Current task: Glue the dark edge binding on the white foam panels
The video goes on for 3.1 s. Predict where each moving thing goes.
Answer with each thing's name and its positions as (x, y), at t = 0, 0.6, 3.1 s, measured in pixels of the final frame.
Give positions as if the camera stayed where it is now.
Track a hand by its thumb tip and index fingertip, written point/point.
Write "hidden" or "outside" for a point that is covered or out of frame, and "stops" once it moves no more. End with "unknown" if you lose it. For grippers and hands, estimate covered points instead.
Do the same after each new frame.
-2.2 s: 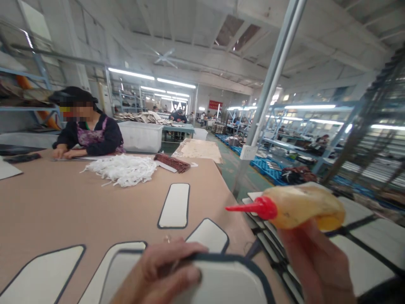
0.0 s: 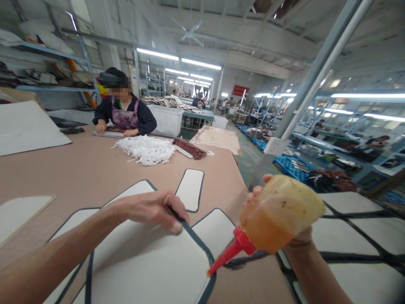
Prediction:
white foam panel with dark binding: (147, 258) (146, 258) (164, 231)
left hand: (183, 234)/(183, 238) (175, 212)/(175, 217) (168, 196)/(170, 196)
right hand: (307, 211)/(270, 179) (288, 222)/(285, 191) unknown

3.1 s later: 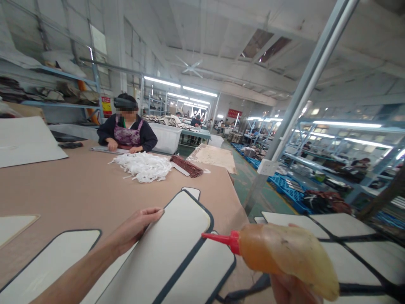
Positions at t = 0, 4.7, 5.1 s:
white foam panel with dark binding: (161, 253) (160, 235) (168, 220)
left hand: (168, 215)/(168, 216) (150, 193)/(155, 193) (144, 196)/(149, 194)

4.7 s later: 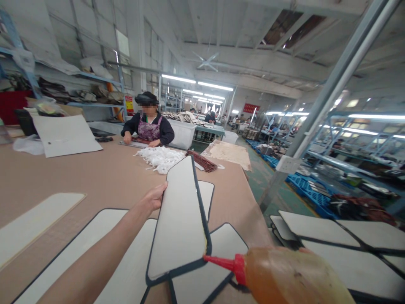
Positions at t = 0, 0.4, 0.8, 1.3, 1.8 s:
glue squeeze bottle with red nozzle: hidden (264, 267) (305, 250) (295, 251) (285, 250)
white foam panel with dark binding: (180, 220) (187, 207) (187, 220) (184, 232) (183, 233)
left hand: (171, 182)/(175, 182) (166, 184)/(170, 183) (161, 199)/(162, 194) (162, 196)/(167, 192) (164, 189)/(170, 187)

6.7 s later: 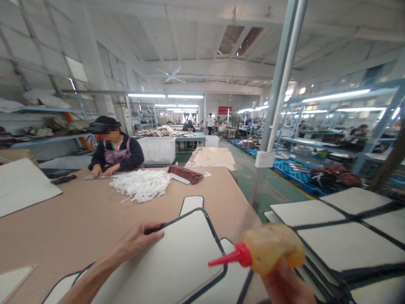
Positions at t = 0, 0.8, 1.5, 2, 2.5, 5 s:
glue squeeze bottle with red nozzle: (269, 248) (273, 237) (279, 251) (282, 252) (275, 256) hidden
white foam panel with dark binding: (170, 263) outside outside (146, 289) (159, 269) (165, 275)
left hand: (165, 233)/(171, 225) (154, 253)/(167, 247) (149, 252)/(163, 244) (146, 244)/(158, 238) (153, 241)/(160, 235) (166, 220)/(167, 223)
right hand: (280, 255)/(275, 240) (280, 248)/(267, 219) (285, 260)/(272, 229) (286, 267)/(280, 226) (279, 269)/(287, 235) unknown

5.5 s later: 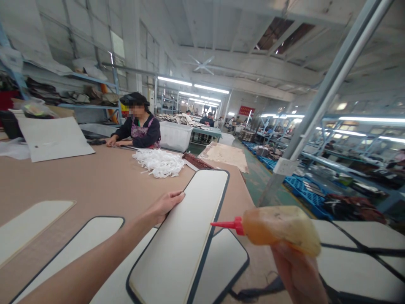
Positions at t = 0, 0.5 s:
glue squeeze bottle with red nozzle: (277, 229) (263, 232)
white foam panel with dark binding: (184, 236) (187, 229)
right hand: (279, 234)/(286, 216) (265, 240)/(267, 223)

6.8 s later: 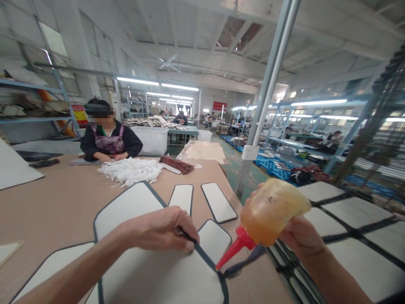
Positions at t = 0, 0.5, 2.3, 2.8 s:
glue squeeze bottle with red nozzle: (271, 213) (275, 224) hidden (280, 236)
white foam panel with dark binding: (155, 262) (152, 263) (148, 266) (149, 254)
left hand: (194, 251)/(191, 262) (190, 247)/(188, 251) (177, 212)/(171, 224) (170, 205)/(169, 215)
right hand: (280, 219)/(267, 197) (283, 207)/(269, 191) unknown

